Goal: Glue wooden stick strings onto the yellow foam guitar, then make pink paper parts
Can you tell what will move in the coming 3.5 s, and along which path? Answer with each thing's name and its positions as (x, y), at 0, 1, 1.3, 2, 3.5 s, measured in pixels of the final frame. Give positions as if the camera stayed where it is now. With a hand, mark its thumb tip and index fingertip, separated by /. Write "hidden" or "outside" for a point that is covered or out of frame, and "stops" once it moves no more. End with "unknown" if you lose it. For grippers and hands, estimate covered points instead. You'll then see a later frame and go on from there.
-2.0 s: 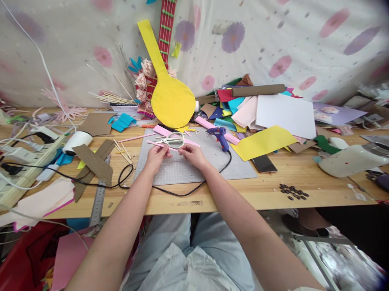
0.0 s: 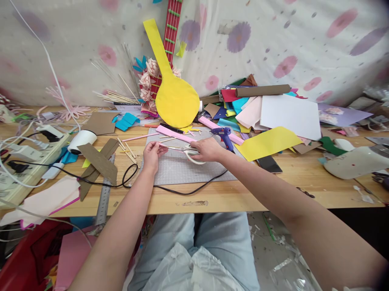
white-handled scissors: (185, 151) (185, 150) (185, 150) (190, 145) (189, 146)
thin pink paper-wrapped stick: (174, 148) (174, 148) (174, 148) (160, 160) hidden
left hand: (160, 141)/(159, 144) (160, 142)/(159, 145) (160, 142)/(159, 144) (169, 144)/(170, 141) (181, 140)/(180, 143)

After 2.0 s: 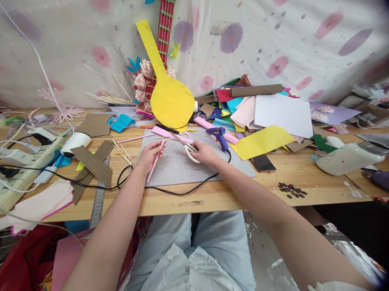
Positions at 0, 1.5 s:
left hand: (164, 145)/(165, 142) (176, 141)/(175, 143)
right hand: (185, 153)/(193, 150) (183, 155)/(187, 157)

